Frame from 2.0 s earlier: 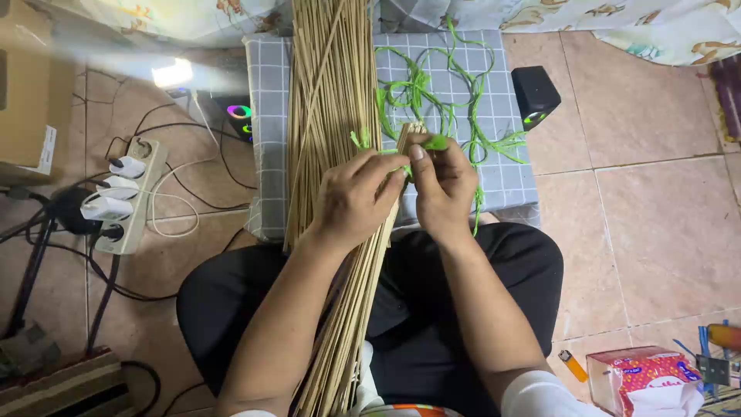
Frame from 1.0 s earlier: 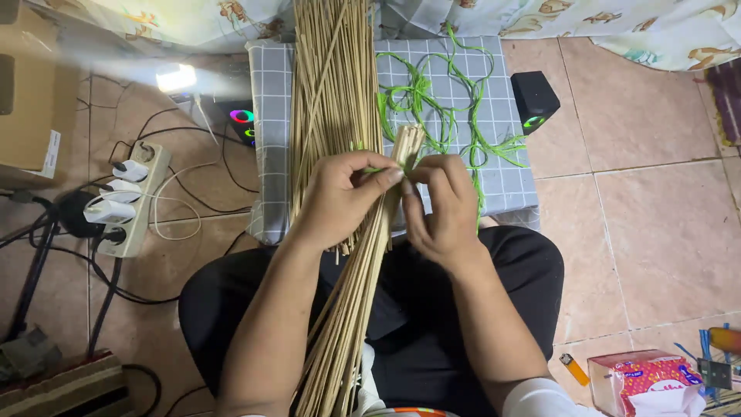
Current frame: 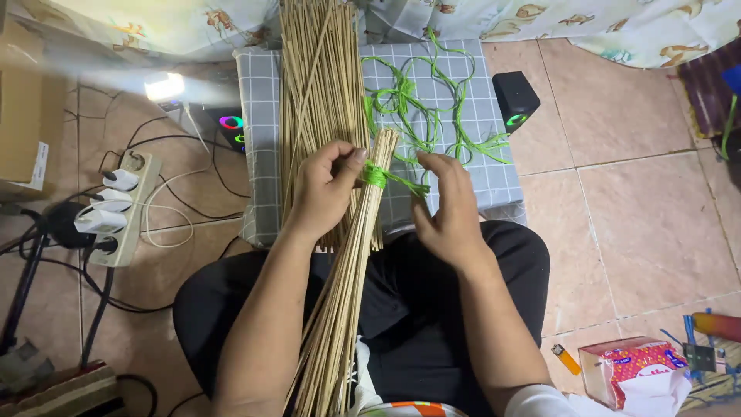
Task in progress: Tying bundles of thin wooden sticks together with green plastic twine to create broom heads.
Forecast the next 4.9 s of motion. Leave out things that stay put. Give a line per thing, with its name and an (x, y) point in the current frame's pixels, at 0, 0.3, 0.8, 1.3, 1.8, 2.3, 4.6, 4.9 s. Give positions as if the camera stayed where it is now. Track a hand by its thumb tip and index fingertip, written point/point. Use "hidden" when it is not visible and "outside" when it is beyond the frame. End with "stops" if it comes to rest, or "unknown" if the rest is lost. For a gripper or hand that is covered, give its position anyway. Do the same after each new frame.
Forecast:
tied bundle of thin wooden sticks: (345, 284) (346, 283) (351, 285) (428, 204) (549, 138) (502, 102) (486, 113) (486, 113)
piece of green plastic twine: (377, 176) (382, 179) (385, 178) (546, 186) (533, 249) hidden (501, 186) (501, 186)
left hand: (365, 152)/(367, 169) (371, 153)/(371, 170) (371, 151)/(375, 164) (318, 137)/(312, 114) (296, 137)/(288, 132) (302, 148)/(291, 141) (306, 156)/(289, 144) (307, 155)/(289, 145)
right hand: (419, 195)/(417, 154) (407, 184)/(401, 179) (397, 204)/(375, 202) (537, 214)/(548, 195) (546, 229)/(569, 202) (500, 168)/(511, 144) outside (375, 1)/(371, 20)

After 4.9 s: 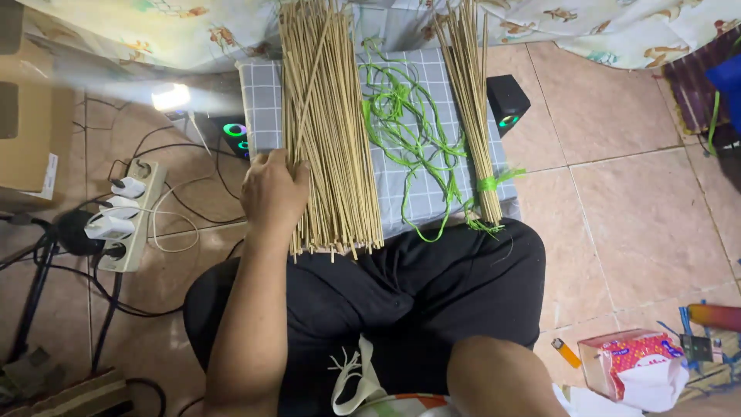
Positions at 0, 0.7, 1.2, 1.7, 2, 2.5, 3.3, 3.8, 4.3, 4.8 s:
bunch of thin wooden sticks: (304, 130) (304, 130) (304, 130) (304, 130) (304, 130) (304, 130) (304, 130) (304, 130) (327, 139) (322, 137)
left hand: (305, 166)/(288, 158) (307, 167)/(289, 157) (215, 167)/(219, 171) (244, 176)/(244, 180) (237, 176)/(240, 179) (234, 177)/(240, 178) (241, 137)/(238, 140) (331, 165)/(307, 164) (336, 162)/(307, 154) (337, 150)/(299, 143)

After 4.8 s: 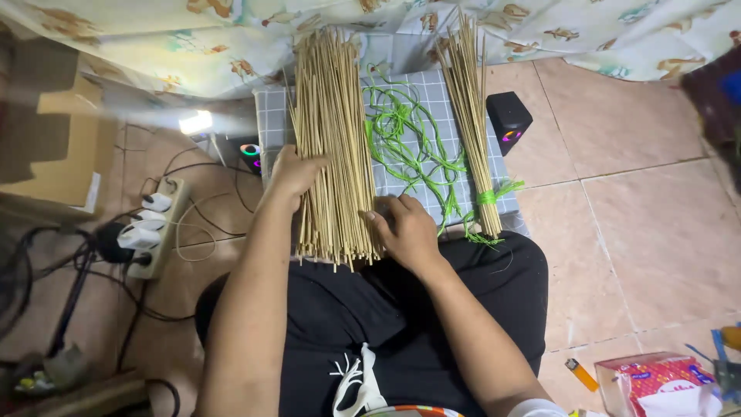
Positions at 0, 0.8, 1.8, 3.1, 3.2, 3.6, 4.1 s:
bunch of thin wooden sticks: (315, 148) (307, 149) (308, 106) (238, 99) (216, 103) (248, 105) (290, 131)
left hand: (328, 160)/(295, 154) (333, 164)/(327, 156) (323, 187)/(314, 181) (286, 151)/(286, 145) (284, 151)/(286, 144) (287, 149)/(292, 143) (312, 160)/(328, 178)
right hand: (369, 214)/(379, 204) (368, 209)/(374, 196) (255, 170)/(258, 164) (377, 239)/(386, 217) (386, 234)/(389, 216) (412, 246)/(418, 237) (435, 277)/(435, 276)

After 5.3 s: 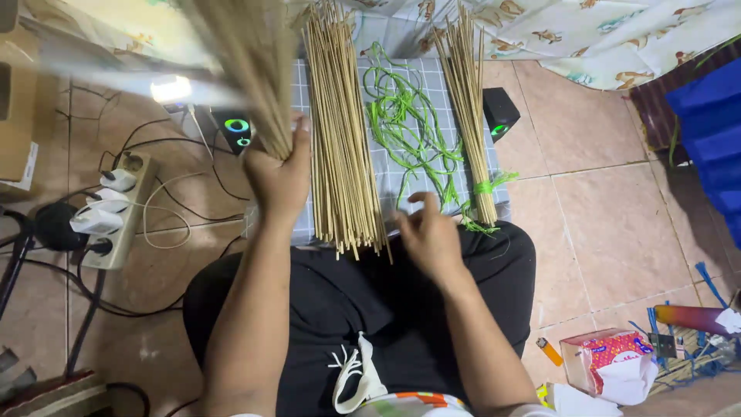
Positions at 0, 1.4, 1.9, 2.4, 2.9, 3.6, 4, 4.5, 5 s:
bunch of thin wooden sticks: (255, 87) (240, 86) (289, 107) (211, 93) (247, 88) (291, 114) (292, 113) (218, 108) (232, 111)
left hand: (304, 128)/(301, 127) (301, 120)/(314, 130) (345, 145)/(362, 145) (303, 132)/(307, 119) (300, 129)/(305, 118) (350, 154)/(350, 126) (361, 165)/(365, 155) (332, 158)/(338, 143) (354, 165)/(358, 151)
right hand: (393, 221)/(409, 205) (432, 232)/(430, 220) (401, 224)/(394, 209) (394, 214)/(399, 204) (405, 240)/(401, 216) (370, 220)/(364, 206) (334, 247)/(350, 184) (401, 201)/(373, 176) (460, 204)/(395, 166)

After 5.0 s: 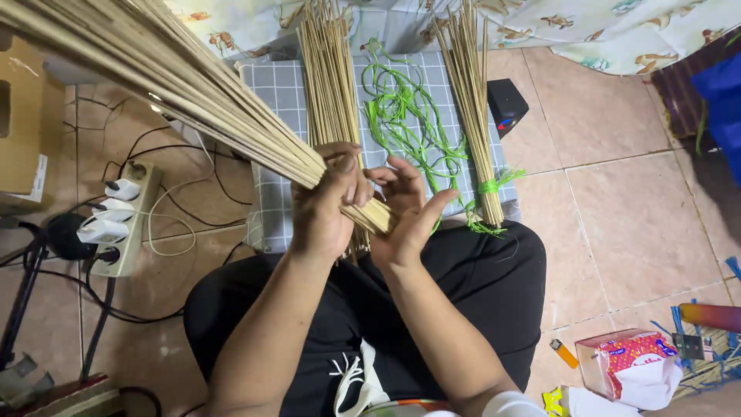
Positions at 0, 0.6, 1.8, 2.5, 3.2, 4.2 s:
bunch of thin wooden sticks: (220, 110) (238, 102) (255, 74) (263, 74) (331, 80) (272, 71)
long strand of green plastic twine: (438, 162) (438, 162) (503, 113) (471, 176) (380, 181) hidden
left hand: (348, 163)/(352, 148) (345, 158)/(327, 120) (318, 125)/(325, 124) (308, 129)/(309, 131) (367, 154)/(362, 171) (381, 170)/(357, 136)
right hand: (461, 200)/(394, 161) (435, 169)/(388, 154) (596, 116)/(605, 103) (671, 268)/(660, 265) (404, 197)/(404, 156) (371, 222)/(377, 222)

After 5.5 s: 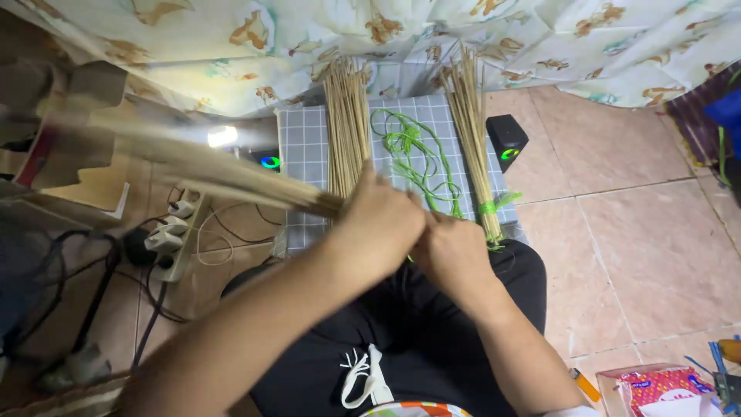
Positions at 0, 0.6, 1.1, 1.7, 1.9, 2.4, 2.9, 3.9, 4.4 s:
bunch of thin wooden sticks: (249, 182) (248, 253) (283, 261) (185, 166) (197, 174) (197, 228) (202, 192) (215, 263) (235, 258)
long strand of green plastic twine: (431, 211) (424, 204) (385, 192) (404, 197) (438, 216) (407, 225) (426, 233) (434, 230) (459, 249)
left hand: (399, 219)/(403, 208) (376, 261)/(374, 243) (392, 247)/(389, 226) (364, 184)/(360, 190) (374, 214)/(373, 221) (363, 250)/(361, 265) (374, 221)/(378, 231) (384, 224)/(383, 227) (399, 235)/(397, 252)
right hand: (417, 244)/(423, 234) (434, 201)/(437, 191) (406, 231)/(427, 212) (444, 257)/(439, 267) (450, 182)/(445, 192) (398, 224)/(397, 231) (446, 228)/(445, 237) (410, 241)/(405, 244) (438, 234)/(427, 233)

